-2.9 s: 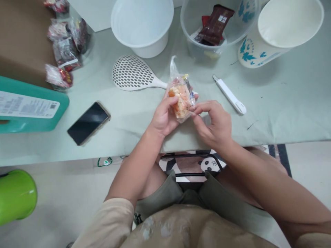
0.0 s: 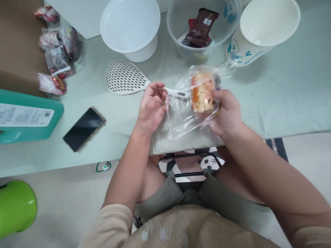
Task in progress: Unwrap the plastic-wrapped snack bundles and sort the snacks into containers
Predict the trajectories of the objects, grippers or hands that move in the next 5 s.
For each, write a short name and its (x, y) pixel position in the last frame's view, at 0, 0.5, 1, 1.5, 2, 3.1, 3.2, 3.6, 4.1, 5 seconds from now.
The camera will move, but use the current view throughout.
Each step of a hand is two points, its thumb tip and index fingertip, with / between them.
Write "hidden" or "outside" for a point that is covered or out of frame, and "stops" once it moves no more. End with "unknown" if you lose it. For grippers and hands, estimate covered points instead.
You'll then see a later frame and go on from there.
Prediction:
clear plastic wrap: (190, 105) (178, 111) (172, 106) (172, 102) (174, 93) (174, 101) (174, 101) (178, 113) (183, 105) (178, 93)
orange pastry and yellow-blue snack bar pair: (204, 92) (186, 110) (187, 110) (187, 108) (186, 100) (173, 98) (172, 98) (185, 110) (184, 112) (173, 103)
left hand: (164, 97)/(164, 88) (181, 99)/(170, 92) (147, 79)/(154, 92) (137, 77)/(147, 89) (188, 105)/(178, 95) (160, 88)/(172, 90) (159, 89)/(172, 90) (189, 114)/(183, 91) (186, 117)/(182, 95) (177, 109)/(171, 86)
right hand: (208, 92)/(200, 88) (184, 110)/(187, 105) (187, 111)/(189, 106) (190, 110)/(189, 102) (189, 102)/(191, 94) (196, 100)/(204, 102) (196, 100)/(203, 101) (193, 107)/(201, 97) (213, 88)/(217, 92) (227, 77)/(231, 80)

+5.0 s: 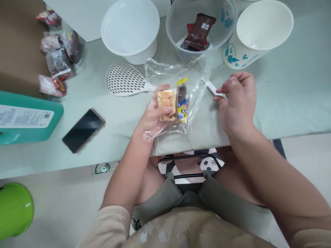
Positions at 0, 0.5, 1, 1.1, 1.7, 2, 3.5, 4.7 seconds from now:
clear plastic wrap: (177, 95) (167, 88) (169, 88) (171, 90) (175, 96) (171, 101) (171, 103) (175, 112)
orange pastry and yellow-blue snack bar pair: (172, 105) (161, 95) (160, 96) (167, 99) (182, 103) (194, 99) (205, 16) (205, 16)
left hand: (176, 111)/(170, 88) (163, 99)/(153, 78) (162, 97)/(155, 77) (167, 97)/(160, 79) (165, 98)/(171, 81) (159, 96)/(162, 79) (150, 97)/(160, 78) (156, 104)/(168, 100)
right hand: (224, 79)/(228, 82) (194, 103)/(199, 99) (213, 91)/(214, 92) (197, 102)/(200, 98) (170, 120)/(184, 85) (186, 107)/(192, 86) (195, 98)/(190, 98) (195, 99)/(186, 103)

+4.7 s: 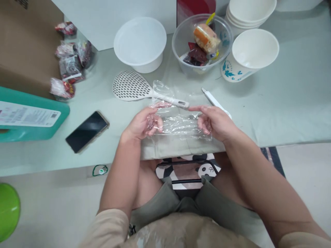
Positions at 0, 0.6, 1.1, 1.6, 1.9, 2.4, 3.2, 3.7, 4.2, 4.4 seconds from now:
left hand: (160, 109)/(171, 106) (156, 114)/(163, 112) (156, 104)/(155, 113) (154, 108)/(150, 111) (157, 110)/(143, 111) (158, 118)/(151, 106) (152, 104)/(147, 101) (159, 112)/(158, 113) (155, 105)/(156, 109) (155, 111)/(156, 111)
right hand: (196, 106)/(188, 110) (201, 112)/(195, 107) (199, 105)/(195, 100) (198, 104)/(196, 102) (200, 105)/(197, 104) (201, 104)/(200, 106) (200, 105)/(200, 106) (203, 102)/(205, 104) (203, 101)/(203, 104) (205, 99)/(203, 102)

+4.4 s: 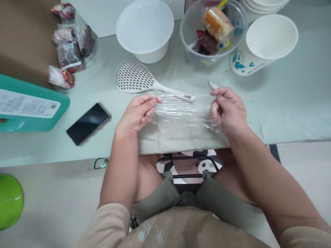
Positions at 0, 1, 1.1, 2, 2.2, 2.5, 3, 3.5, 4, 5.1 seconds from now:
clear plastic wrap: (184, 112) (181, 101) (181, 96) (187, 93) (186, 92) (184, 91) (182, 92) (184, 95) (187, 105) (187, 107)
left hand: (160, 103)/(160, 103) (148, 96)/(158, 99) (138, 84)/(156, 95) (162, 99)/(155, 77) (164, 101)/(157, 77) (165, 100)/(156, 75) (164, 97)/(153, 73) (163, 103)/(153, 73) (163, 94)/(159, 82) (166, 97)/(164, 92)
right hand: (215, 91)/(210, 95) (208, 111)/(201, 112) (208, 113)/(199, 108) (219, 90)/(217, 89) (214, 96)/(210, 87) (200, 105)/(203, 105) (208, 97)/(211, 98) (211, 96)/(209, 89) (204, 102)/(206, 101) (205, 105)/(207, 100)

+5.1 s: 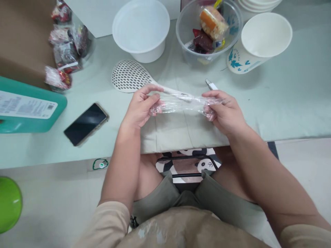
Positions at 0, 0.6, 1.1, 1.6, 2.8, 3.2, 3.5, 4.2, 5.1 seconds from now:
clear plastic wrap: (184, 105) (184, 103) (183, 99) (181, 97) (194, 90) (185, 105) (186, 118) (189, 117) (193, 113)
left hand: (163, 97)/(161, 92) (166, 103)/(160, 99) (160, 97)/(156, 93) (160, 91)/(155, 91) (170, 97)/(164, 97) (175, 104)/(170, 103) (179, 104)/(173, 103) (194, 113)/(188, 112) (196, 117)/(196, 107)
right hand: (202, 103)/(203, 99) (206, 97)/(206, 106) (203, 96)/(209, 98) (200, 100)/(200, 100) (220, 97)/(203, 85) (200, 111)/(195, 115) (196, 128)/(185, 133) (193, 123)/(189, 128) (194, 117)/(190, 125)

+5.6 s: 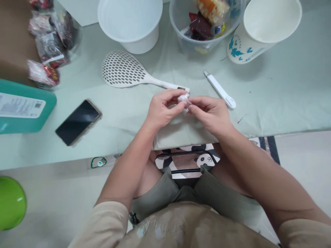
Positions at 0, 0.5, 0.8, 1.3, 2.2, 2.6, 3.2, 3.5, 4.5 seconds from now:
clear plastic wrap: (185, 102) (190, 102) (190, 101) (204, 95) hidden hidden hidden hidden hidden
white utility knife: (220, 90) (220, 90) (220, 90) (220, 90) (220, 90) (220, 90) (220, 90) (220, 90) (212, 88)
plastic-wrapped red and white snack bundle: (43, 73) (43, 73) (43, 73) (43, 73) (43, 73) (43, 73) (57, 79) (91, 87) (166, 86)
left hand: (190, 105)/(190, 96) (188, 100)/(191, 97) (188, 99)/(186, 99) (169, 88)/(172, 92) (70, 75)/(72, 80) (40, 110)/(39, 101) (37, 115)/(36, 120) (46, 90)/(53, 95) (167, 70)/(167, 67)
right hand: (185, 106)/(183, 109) (184, 107)/(186, 93) (185, 107)/(182, 93) (194, 98)/(196, 89) (188, 57)/(199, 67) (76, 89)/(67, 88) (62, 89)/(40, 72) (93, 102)/(64, 67) (210, 94)/(209, 94)

